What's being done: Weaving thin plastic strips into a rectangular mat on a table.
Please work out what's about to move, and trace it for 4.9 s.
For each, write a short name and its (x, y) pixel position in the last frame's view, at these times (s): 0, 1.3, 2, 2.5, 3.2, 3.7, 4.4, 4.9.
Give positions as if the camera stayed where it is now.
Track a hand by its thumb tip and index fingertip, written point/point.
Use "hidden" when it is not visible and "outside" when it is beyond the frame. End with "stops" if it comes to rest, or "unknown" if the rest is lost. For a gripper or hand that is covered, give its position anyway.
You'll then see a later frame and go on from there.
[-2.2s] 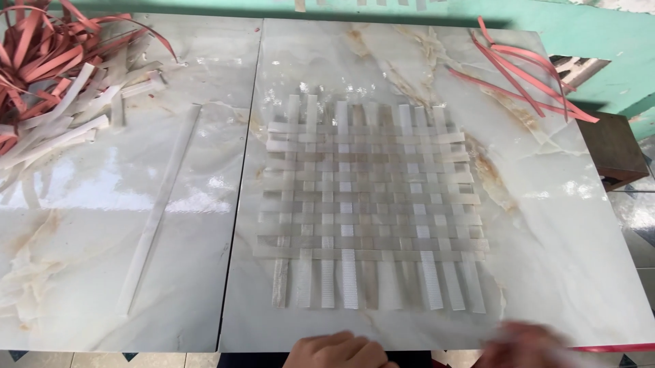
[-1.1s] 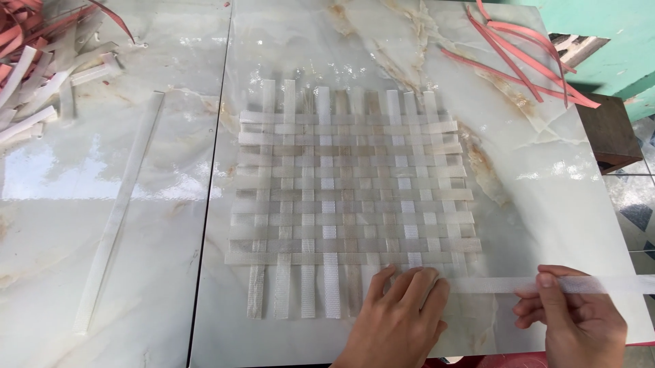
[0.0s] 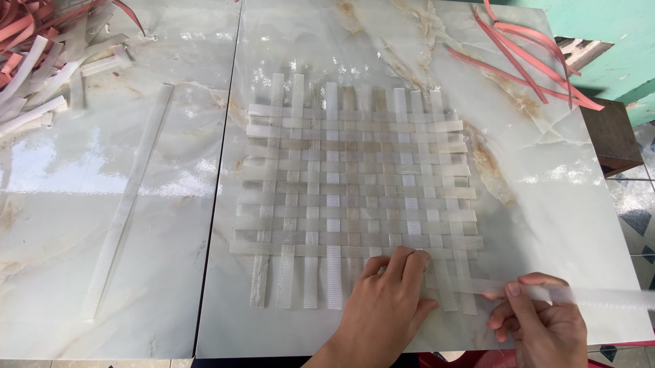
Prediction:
translucent white plastic strip: (557, 293) (537, 285) (538, 287) (534, 282) (527, 288) (523, 293) (517, 292) (517, 289)
left hand: (432, 305)/(423, 267) (403, 313)/(409, 253) (413, 305)/(411, 267) (411, 314)/(406, 269) (384, 299)/(405, 266) (385, 299)/(402, 266) (365, 305)/(379, 255) (370, 306)/(374, 265)
right hand: (512, 285)/(518, 285) (490, 279)/(493, 275) (488, 283)/(532, 285) (478, 269)/(505, 279) (499, 276)/(516, 284) (468, 286)/(488, 291) (523, 278)/(512, 285) (522, 277)/(536, 277)

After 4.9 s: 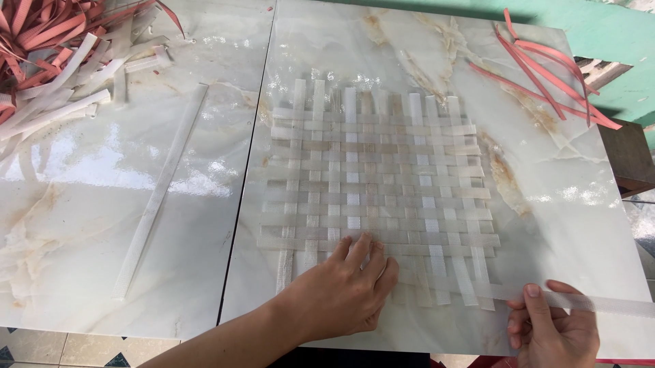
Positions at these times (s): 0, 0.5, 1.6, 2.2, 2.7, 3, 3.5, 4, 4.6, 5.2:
translucent white plastic strip: (528, 295) (513, 295) (511, 290) (510, 292) (509, 294) (508, 293) (506, 293) (496, 289) (480, 285) (478, 287)
left hand: (384, 301)/(389, 261) (382, 278)/(375, 264) (366, 285)/(379, 254) (353, 272)/(380, 258) (359, 270)/(381, 269) (360, 268)/(375, 280) (347, 266)/(371, 277) (357, 290)/(373, 236) (343, 300)/(352, 244) (323, 288)/(342, 250)
right hand: (533, 284)/(547, 285) (512, 285)/(530, 285) (494, 276)/(510, 300) (516, 285)/(528, 285) (512, 285)/(525, 286) (511, 283)/(522, 285) (508, 282)/(520, 287) (497, 279)/(512, 285) (520, 284)/(518, 283) (535, 285)/(527, 274)

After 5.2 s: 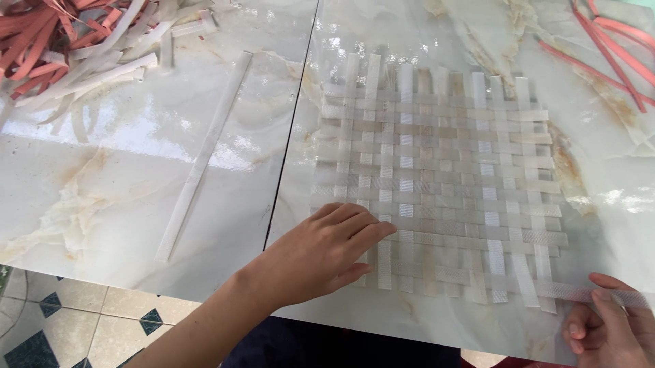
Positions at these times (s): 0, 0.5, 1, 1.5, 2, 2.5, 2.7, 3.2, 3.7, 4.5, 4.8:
translucent white plastic strip: (527, 286) (513, 286) (510, 288) (506, 289) (506, 290) (502, 288) (496, 288) (488, 280) (475, 277) (459, 271) (441, 273)
left hand: (365, 270)/(391, 232) (367, 278)/(386, 237) (365, 278)/(368, 254) (366, 275)/(349, 270) (371, 253)/(355, 264) (355, 288)/(372, 245) (342, 287)/(362, 226) (340, 284)/(363, 227) (341, 281)/(357, 233) (337, 285)/(357, 233) (353, 268)/(359, 232)
right hand: (598, 292)/(589, 278) (576, 285)/(588, 285) (578, 290)/(594, 289) (580, 291)/(595, 287) (576, 292)/(593, 290) (564, 283)/(578, 283) (563, 284)/(577, 286) (560, 278)/(578, 281) (546, 276)/(560, 280) (547, 276)/(550, 276) (549, 281)/(569, 263)

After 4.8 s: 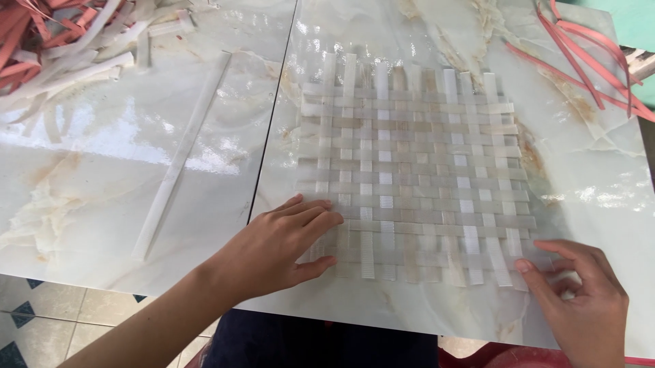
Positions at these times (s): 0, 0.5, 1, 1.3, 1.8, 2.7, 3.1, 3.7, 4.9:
woven translucent strip mat: (410, 169) (410, 157) (412, 153) (413, 154) (429, 159) (434, 149) stops
translucent white plastic strip: (420, 259) (408, 242) (409, 238) (405, 241) (417, 247) (420, 239) hidden hidden hidden
left hand: (334, 260)/(340, 223) (327, 247)/(338, 217) (335, 236)/(348, 204) (347, 225)/(349, 202) (348, 234)/(357, 204) (332, 226)/(354, 192) (199, 230)/(213, 204) (176, 196)/(136, 156) (371, 271)/(377, 271)
right hand: (522, 264)/(538, 246) (504, 276)/(502, 219) (510, 268)/(505, 217) (501, 266)/(506, 213) (509, 266)/(516, 219) (528, 266)/(524, 227) (451, 253)/(471, 212) (386, 212)/(408, 163) outside

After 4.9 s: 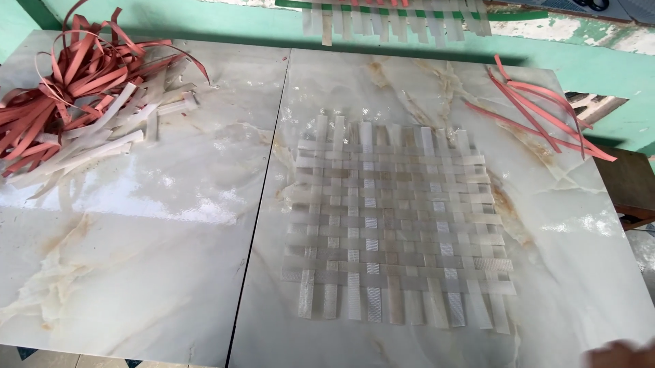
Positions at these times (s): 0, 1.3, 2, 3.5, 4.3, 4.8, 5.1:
woven translucent strip mat: (394, 218) (375, 220) (378, 220) (381, 214) stops
left hand: (348, 330)/(353, 330) (374, 240)/(365, 193) (375, 195)/(364, 163) (372, 198)/(367, 155) (372, 194)/(370, 157) (373, 197)/(367, 153) (373, 197)/(374, 162)
right hand: (649, 274)/(641, 256) (468, 213)/(462, 225) (400, 176)/(405, 156) (395, 185)/(407, 154) (395, 185)/(407, 164) (397, 184)/(410, 162) (404, 184)/(408, 173)

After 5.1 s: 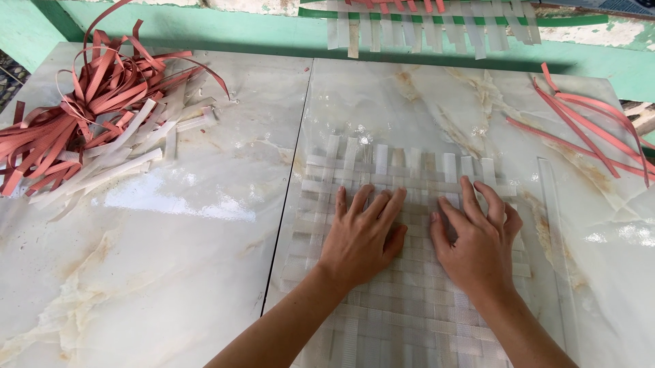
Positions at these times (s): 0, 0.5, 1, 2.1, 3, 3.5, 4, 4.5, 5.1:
left hand: (401, 231)/(402, 191) (403, 229)/(402, 195) (404, 230)/(402, 197) (400, 231)/(402, 207) (402, 228)/(400, 206) (401, 226)/(400, 201) (400, 224)/(403, 204) (399, 225)/(405, 200) (403, 258)/(408, 231)
right hand: (435, 216)/(441, 203) (432, 218)/(440, 200) (431, 218)/(436, 201) (443, 214)/(444, 221) (437, 231)/(436, 210) (442, 229)/(445, 214) (440, 232)/(441, 221) (450, 229)/(446, 229) (452, 258)/(447, 241)

